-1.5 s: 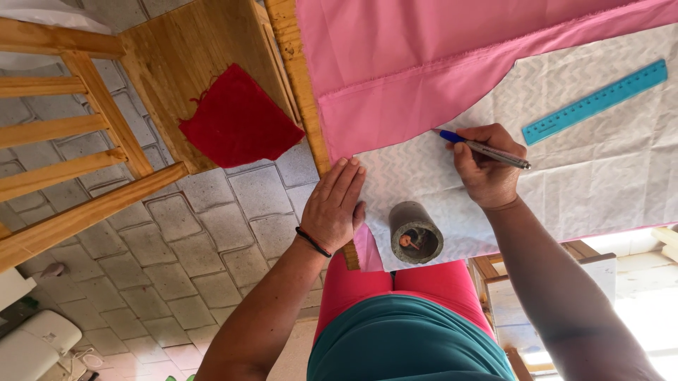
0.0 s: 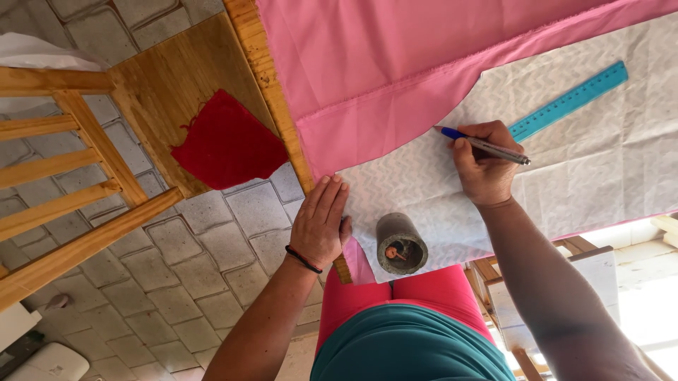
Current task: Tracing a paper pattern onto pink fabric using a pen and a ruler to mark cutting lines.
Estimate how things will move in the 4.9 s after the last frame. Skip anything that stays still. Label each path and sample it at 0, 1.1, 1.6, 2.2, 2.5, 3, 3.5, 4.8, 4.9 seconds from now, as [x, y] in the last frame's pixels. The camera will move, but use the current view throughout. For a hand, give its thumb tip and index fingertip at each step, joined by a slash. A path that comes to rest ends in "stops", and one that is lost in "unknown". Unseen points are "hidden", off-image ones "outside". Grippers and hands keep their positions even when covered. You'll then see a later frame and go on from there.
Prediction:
blue and silver pen: [482, 145] [500, 133] [508, 126] [516, 118] [518, 115] [520, 112] [521, 109] [530, 105] [538, 106]
right hand: [456, 135]/[461, 132] [477, 120]/[480, 119] [485, 113]/[489, 113] [496, 102]/[499, 101] [500, 99]/[503, 98] [505, 96]/[509, 93] [506, 94]/[511, 91] [515, 86]/[517, 87] [524, 88]/[526, 83]

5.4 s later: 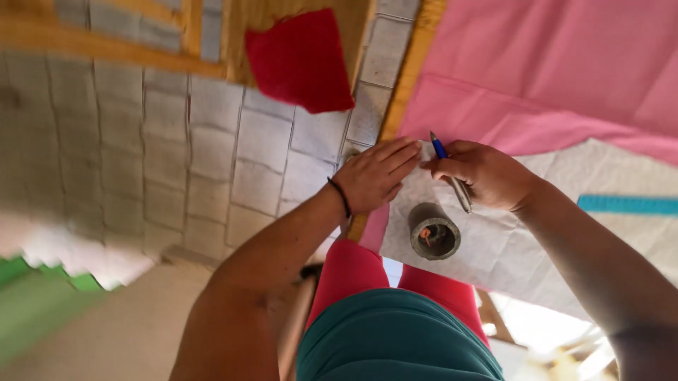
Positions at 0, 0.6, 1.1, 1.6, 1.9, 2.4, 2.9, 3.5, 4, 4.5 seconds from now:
blue and silver pen: [451, 173] [433, 154] [438, 161] [428, 170] [426, 174] [429, 170] [437, 162] [449, 153] [438, 160] [443, 157]
left hand: [406, 181]/[421, 157] [405, 233]/[409, 212] [397, 213]/[401, 196] [401, 209]/[398, 194] stops
right hand: [437, 175]/[435, 175] [427, 170]/[411, 160] [422, 167]/[408, 153] [409, 180]/[405, 170] [406, 183]/[403, 174] [410, 179]/[407, 170] [413, 170]/[413, 162] [423, 159]/[423, 151] [414, 166]/[414, 158] [419, 160]/[420, 154]

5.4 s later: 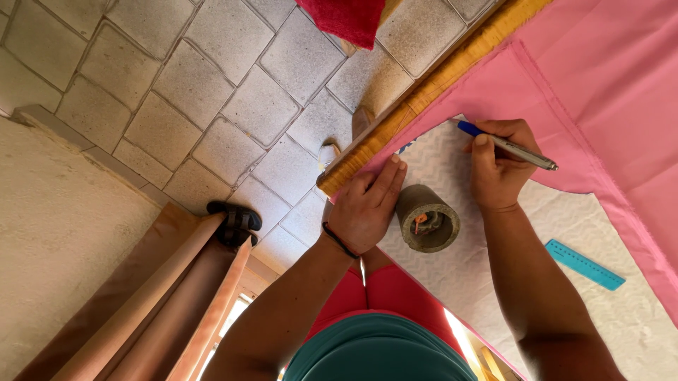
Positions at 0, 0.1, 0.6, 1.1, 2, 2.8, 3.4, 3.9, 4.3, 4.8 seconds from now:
blue and silver pen: [504, 145] [501, 145] [508, 143] [524, 144] [506, 231] [438, 192] [432, 218] [401, 211] stops
gray cylindrical weight: [427, 219] [427, 219] [427, 219] [427, 219] [456, 218] [515, 198] stops
left hand: [393, 189]/[405, 165] [393, 189]/[405, 165] [394, 188]/[405, 164] [383, 186]/[403, 167] [398, 182]/[407, 164] [398, 195]/[400, 173] [385, 239]/[388, 226] [386, 234]/[388, 227] stops
right hand: [480, 131]/[480, 128] [478, 131]/[478, 129] [486, 127]/[486, 127] [505, 135]/[502, 120] [449, 244]/[483, 238] [417, 199]/[418, 186] [418, 222]/[414, 182] [368, 211]/[370, 204] [361, 213]/[364, 205] [365, 209]/[367, 204]

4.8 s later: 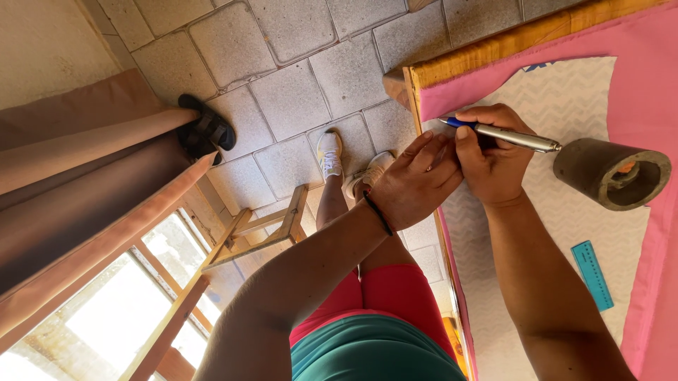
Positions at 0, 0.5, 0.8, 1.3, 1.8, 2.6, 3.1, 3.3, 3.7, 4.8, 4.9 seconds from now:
blue and silver pen: [499, 133] [502, 134] [515, 130] [524, 129] [530, 127] [544, 123] [557, 118] [557, 118] [567, 114] [577, 107] [577, 105]
right hand: [459, 119]/[460, 117] [461, 120]/[463, 118] [473, 115]/[474, 113] [481, 112]/[482, 112] [487, 108]/[488, 109] [503, 103]/[505, 106] [517, 99]/[517, 102] [518, 99]/[519, 102] [529, 94]/[530, 98] [547, 82]/[546, 83] [548, 81]/[546, 81]

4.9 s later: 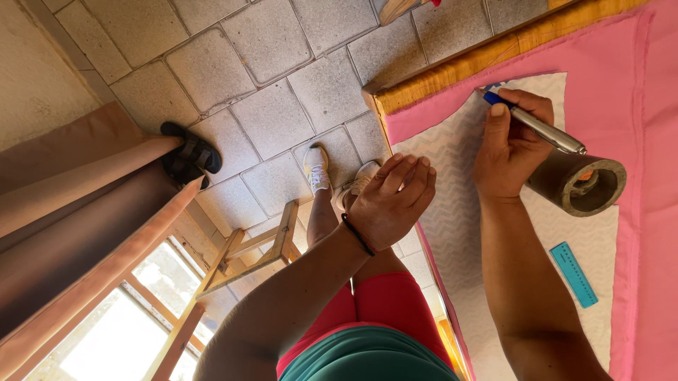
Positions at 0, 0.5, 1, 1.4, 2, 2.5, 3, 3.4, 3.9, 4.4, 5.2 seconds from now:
blue and silver pen: [532, 121] [535, 122] [464, 152] [459, 155] [456, 154] [442, 159] [444, 166] [435, 168] [432, 169] [437, 172] [430, 175]
right hand: [503, 100]/[502, 99] [507, 103]/[511, 99] [428, 147]/[427, 141] [424, 144]/[423, 140] [420, 146]/[418, 141] [410, 153]/[407, 145] [413, 157]/[407, 147] [405, 160]/[400, 149] [407, 162]/[403, 149] [412, 163]/[410, 150] [406, 165]/[402, 152]

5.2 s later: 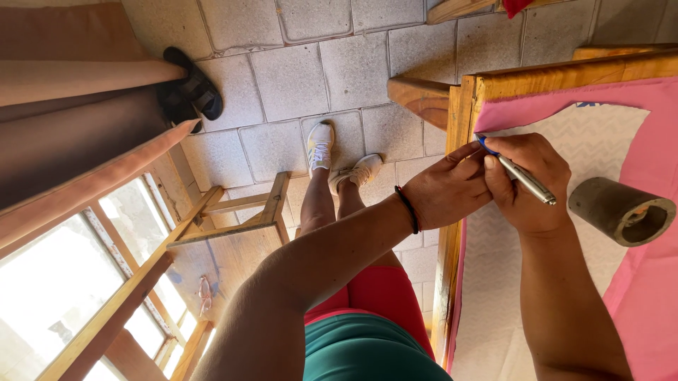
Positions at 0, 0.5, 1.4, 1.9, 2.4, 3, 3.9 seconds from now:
blue and silver pen: [515, 169] outside [617, 237] outside [611, 354] [553, 321] outside
gray cylindrical weight: [622, 212] [622, 212] [619, 217] [671, 369] [655, 370] [640, 372] [640, 372]
turquoise plastic ruler: [558, 290] [558, 290] [558, 290] [558, 290] [558, 290] [554, 295] outside
white chevron paper pattern: [509, 296] [509, 296] [509, 296] [509, 296] [487, 306] [487, 315] [510, 231]
left hand: [485, 171]/[497, 177] [476, 182]/[492, 172] [517, 126]/[560, 95] [507, 128]/[552, 99] [497, 116]/[551, 86] [517, 117]/[528, 103] outside
right hand: [492, 154]/[490, 140] outside [572, 218]/[649, 231] [654, 346]/outside unknown

